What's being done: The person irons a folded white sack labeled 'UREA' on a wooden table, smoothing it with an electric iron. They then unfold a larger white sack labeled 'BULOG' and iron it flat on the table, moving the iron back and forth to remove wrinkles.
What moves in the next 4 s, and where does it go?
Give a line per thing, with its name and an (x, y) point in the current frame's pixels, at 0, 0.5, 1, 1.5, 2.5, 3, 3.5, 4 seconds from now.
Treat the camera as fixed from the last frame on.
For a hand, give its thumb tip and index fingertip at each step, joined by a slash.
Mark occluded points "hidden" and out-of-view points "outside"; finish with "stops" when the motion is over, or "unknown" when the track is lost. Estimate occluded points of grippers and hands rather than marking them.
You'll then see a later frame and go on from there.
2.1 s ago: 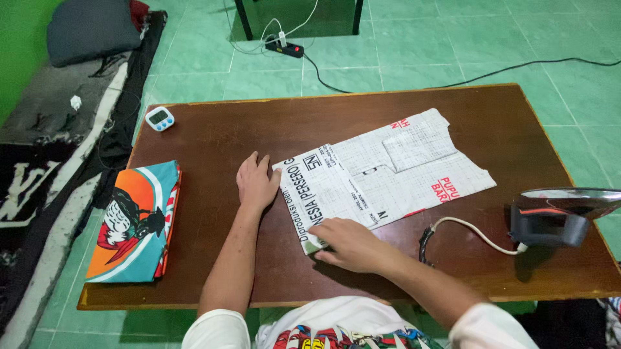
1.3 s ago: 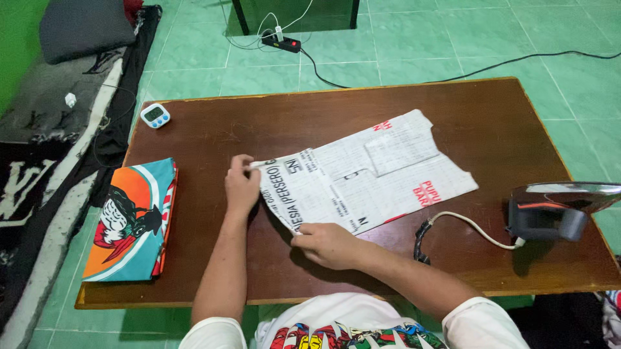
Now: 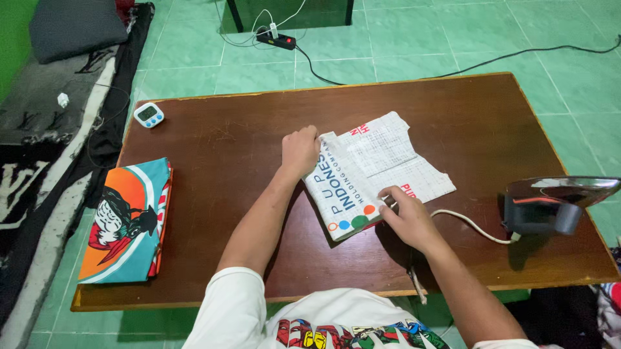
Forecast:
green and gray electric iron: (549, 204) (549, 204) (549, 204) (549, 204) (549, 204) (552, 184) (370, 196) (365, 170)
left hand: (319, 139)/(316, 140) (342, 144)/(330, 142) (345, 131)/(338, 124) (344, 190)/(342, 173) (356, 277)/(365, 234) (340, 228)/(338, 200) (345, 234)/(325, 190) (344, 235)/(323, 190)
right hand: (381, 208)/(382, 197) (382, 210)/(386, 196) (386, 207)/(388, 195) (356, 222)/(356, 199) (523, 240)/(591, 253) (549, 194)/(562, 191) (360, 182)/(374, 175) (353, 147)/(370, 144)

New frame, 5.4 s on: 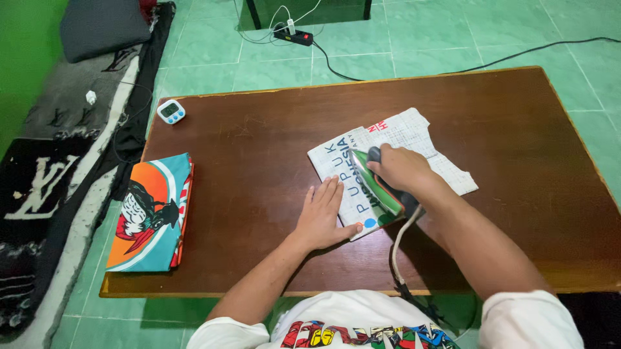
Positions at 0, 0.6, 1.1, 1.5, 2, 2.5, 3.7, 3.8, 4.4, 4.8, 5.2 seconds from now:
green and gray electric iron: (382, 184) (371, 183) (362, 184) (357, 179) (347, 184) (334, 176) (350, 234) (362, 236) (374, 187) (367, 161) (377, 177)
left hand: (359, 229)/(339, 183) (358, 229)/(337, 182) (342, 218)/(323, 177) (341, 221)/(332, 186) (323, 210)/(314, 180) (302, 190)/(294, 170) (330, 163)/(332, 153) (328, 163)/(329, 152) (351, 202)/(334, 168) (358, 239)/(346, 193) (361, 256)/(366, 223)
right hand: (369, 165)/(385, 157) (356, 163)/(373, 156) (348, 168)/(363, 159) (340, 159)/(356, 156) (331, 161)/(346, 158) (316, 151)/(331, 152) (334, 225)/(346, 214) (346, 226)/(355, 214) (358, 165)/(374, 161) (355, 133)/(369, 132) (365, 155)/(381, 151)

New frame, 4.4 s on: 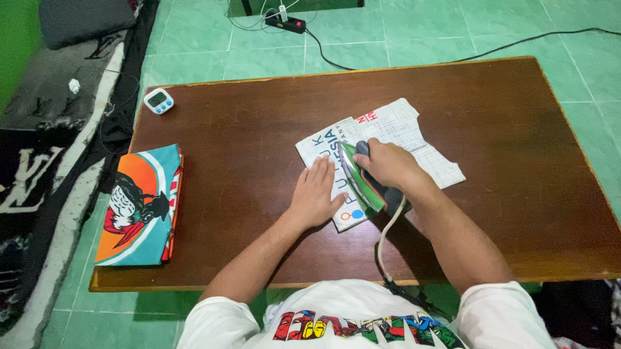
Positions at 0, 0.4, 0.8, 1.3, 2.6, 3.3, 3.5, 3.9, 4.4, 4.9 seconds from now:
green and gray electric iron: (371, 179) (364, 153) (373, 170) (370, 158) (367, 204) (364, 212) (365, 213) (367, 214) (372, 183) (363, 151)
left hand: (347, 194)/(331, 160) (353, 231)/(343, 185) (356, 248)/(362, 216) (341, 182)/(342, 159) (351, 169)/(349, 143) (353, 170)/(350, 142) (353, 170)/(351, 142) (348, 173)/(346, 147) (340, 241)/(345, 219) (340, 257)/(349, 231)
right hand: (355, 158)/(371, 153) (352, 125)/(367, 124) (362, 147)/(379, 144) (359, 133)/(375, 130) (359, 214)/(371, 200) (355, 222)/(367, 207) (356, 224)/(369, 210) (359, 224)/(372, 210) (360, 162)/(367, 148) (353, 121)/(363, 116)

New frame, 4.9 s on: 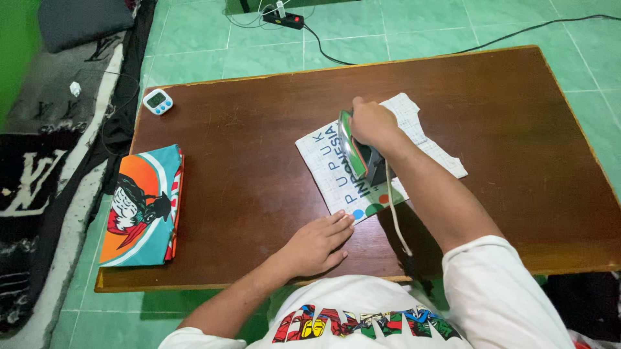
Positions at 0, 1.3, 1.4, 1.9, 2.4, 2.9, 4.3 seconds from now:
green and gray electric iron: (362, 147) (358, 151) (363, 157) (357, 179) (355, 180) (336, 168) (380, 228)
left hand: (342, 255)/(351, 228) (348, 236)/(346, 220) (350, 236)/(349, 218) (343, 226)/(340, 215) (344, 229)/(340, 221) (343, 233)/(341, 223) (327, 155)/(325, 142)
right hand: (351, 118)/(360, 112) (346, 125)/(355, 118) (349, 131)/(358, 122) (341, 153)/(347, 142) (336, 155)/(342, 144) (319, 144)/(325, 133) (368, 216)/(369, 198)

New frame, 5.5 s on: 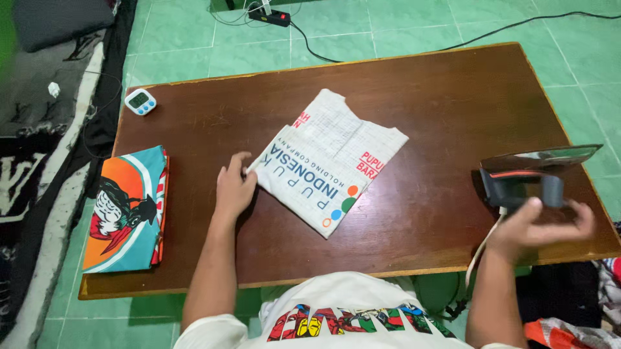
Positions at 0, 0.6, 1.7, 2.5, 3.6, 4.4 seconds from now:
white printed urea sack: (328, 162) (322, 168) (340, 164) (337, 162) (337, 160) (352, 150)
left hand: (253, 173)/(248, 156) (255, 207)/(260, 190) (297, 131)/(288, 133) (301, 129)/(290, 113) (317, 138)/(313, 121) (355, 191)/(352, 158)
right hand: (533, 206)/(568, 206) (335, 245)/(333, 218) (387, 144)/(388, 136) (377, 145)/(389, 128) (341, 177)/(340, 155) (367, 161)/(372, 136)

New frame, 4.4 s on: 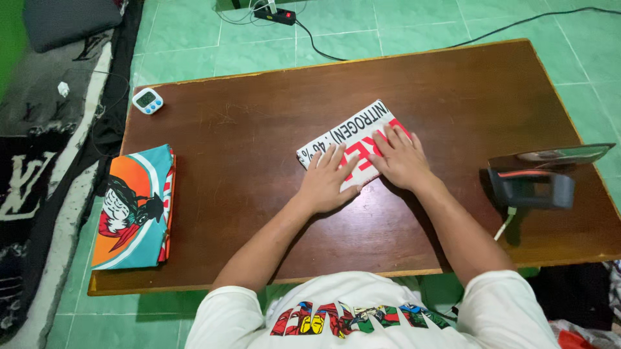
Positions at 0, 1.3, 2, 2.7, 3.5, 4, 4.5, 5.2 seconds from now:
white printed urea sack: (355, 148) (352, 150) (349, 153) (346, 151) (343, 154) (343, 158) (336, 153) (345, 153)
green and gray electric iron: (540, 176) (415, 145) (388, 145) (385, 130) (382, 149) (372, 144) (354, 154) (346, 164)
left hand: (359, 190)/(355, 157) (352, 202)/(354, 173) (354, 185)/(340, 152) (351, 185)/(338, 151) (348, 186)/(333, 152) (337, 189)/(314, 151) (330, 196)/(325, 179) (327, 218)/(325, 197)
right hand: (371, 159)/(375, 134) (417, 130)/(427, 118) (377, 120)/(392, 115) (379, 106)/(395, 102) (372, 127)/(386, 121) (362, 122)/(375, 115) (343, 135)/(357, 127) (332, 145)/(344, 137)

